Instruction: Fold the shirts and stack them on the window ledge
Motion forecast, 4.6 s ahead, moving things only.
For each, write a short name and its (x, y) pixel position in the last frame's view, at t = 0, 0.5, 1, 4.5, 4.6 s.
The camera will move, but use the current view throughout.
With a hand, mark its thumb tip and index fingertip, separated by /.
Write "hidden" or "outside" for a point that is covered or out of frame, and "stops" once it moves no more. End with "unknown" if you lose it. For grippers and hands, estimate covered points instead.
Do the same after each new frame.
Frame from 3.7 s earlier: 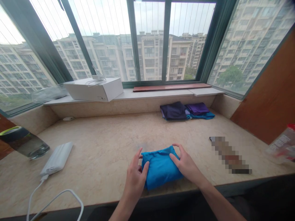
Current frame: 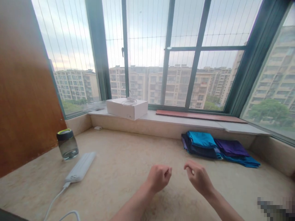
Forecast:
bright blue shirt: (201, 139) (201, 139) (201, 139) (156, 202) (159, 192)
left hand: (170, 169)/(166, 180) (164, 164)/(160, 173) (171, 171)/(165, 181) unknown
right hand: (188, 167)/(185, 172) (187, 180)/(190, 187) (186, 183)/(187, 190) (174, 198)/(172, 197) (183, 176)/(187, 185)

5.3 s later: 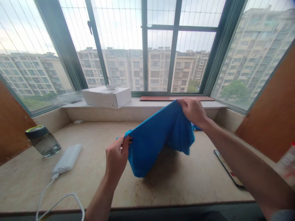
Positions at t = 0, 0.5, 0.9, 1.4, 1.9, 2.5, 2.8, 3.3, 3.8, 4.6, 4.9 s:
bright blue shirt: (156, 135) (143, 138) (121, 141) (103, 142) stops
dark navy shirt: (179, 120) (179, 120) (179, 120) (176, 120) (172, 145) (172, 151) (156, 149) (159, 154) (159, 157) (172, 150) (167, 150)
left hand: (129, 138)/(132, 139) (156, 140)/(153, 133) unknown
right hand: (180, 99)/(184, 107) (147, 125)/(139, 126) (173, 127)/(170, 122) (170, 122)/(170, 124) (168, 134)/(164, 140) (180, 129)/(176, 127) (172, 139)/(167, 130) (161, 145)/(157, 150) (160, 149)/(161, 152) (181, 131)/(180, 137) (177, 134)/(176, 139)

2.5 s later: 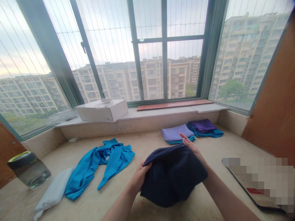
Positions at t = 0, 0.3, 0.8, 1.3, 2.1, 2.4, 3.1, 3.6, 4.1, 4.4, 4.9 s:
dark navy shirt: (172, 174) (153, 172) (158, 177) (159, 182) (173, 172) (168, 170) (175, 145) (186, 118) (172, 161) (136, 139) (109, 143)
left hand: (151, 160)/(154, 163) (139, 155)/(148, 157) (166, 179)/(165, 167) unknown
right hand: (181, 141)/(176, 138) (173, 154)/(166, 143) (161, 163)/(158, 168) (160, 168)/(162, 171) (182, 144)/(182, 150) (177, 147)/(178, 152) (181, 98)/(187, 111) (217, 59)/(220, 78) (154, 133)/(161, 140) (157, 135)/(157, 139) (170, 140)/(169, 134)

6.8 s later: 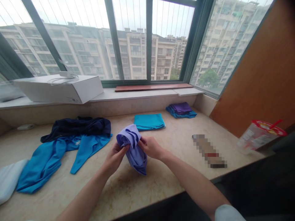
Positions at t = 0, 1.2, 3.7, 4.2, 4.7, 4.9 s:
lavender shirt: (133, 146) (135, 139) hidden (77, 140) stops
turquoise shirt with white print: (149, 122) (149, 122) (149, 122) (139, 135) (128, 155) (126, 155)
left hand: (129, 145)/(129, 139) (98, 137)/(104, 137) unknown
right hand: (134, 145)/(136, 147) (157, 124)/(156, 121) (156, 126)/(153, 122) (158, 122)/(157, 129) (157, 124)/(152, 124) (149, 130)/(148, 123)

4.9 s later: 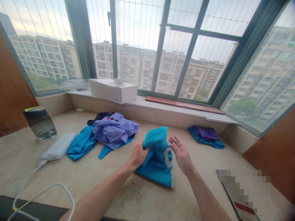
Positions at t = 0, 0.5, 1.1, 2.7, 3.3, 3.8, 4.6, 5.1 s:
turquoise shirt with white print: (157, 157) (158, 161) (157, 168) (159, 143) (163, 151) (117, 120) stops
dark purple shirt: (207, 133) (207, 133) (207, 133) (207, 133) (207, 133) (207, 133) (207, 133) (188, 128)
left hand: (151, 145)/(152, 145) (161, 159)/(165, 159) (159, 154)/(159, 150) (135, 133)/(138, 137) (157, 157)/(158, 146) (121, 122)/(104, 110) (136, 132)/(137, 129) (150, 149)/(154, 144)
right hand: (173, 143)/(172, 136) (165, 149)/(161, 152) (168, 150)/(162, 151) (182, 141)/(178, 147) (168, 153)/(164, 147) (170, 148)/(168, 147) (185, 133)/(187, 130) (186, 130)/(186, 129)

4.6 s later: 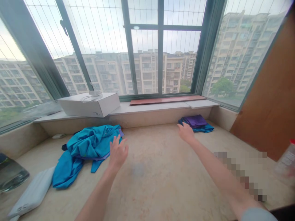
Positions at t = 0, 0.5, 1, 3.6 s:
dark purple shirt: (195, 120) (177, 123) (148, 153) (147, 186)
left hand: (126, 145)/(127, 140) (144, 158)/(148, 150) (146, 161)/(146, 150) (131, 149)/(133, 146)
right hand: (175, 129)/(176, 126) (176, 126)/(176, 125) (161, 145)/(158, 142) (155, 159)/(153, 155)

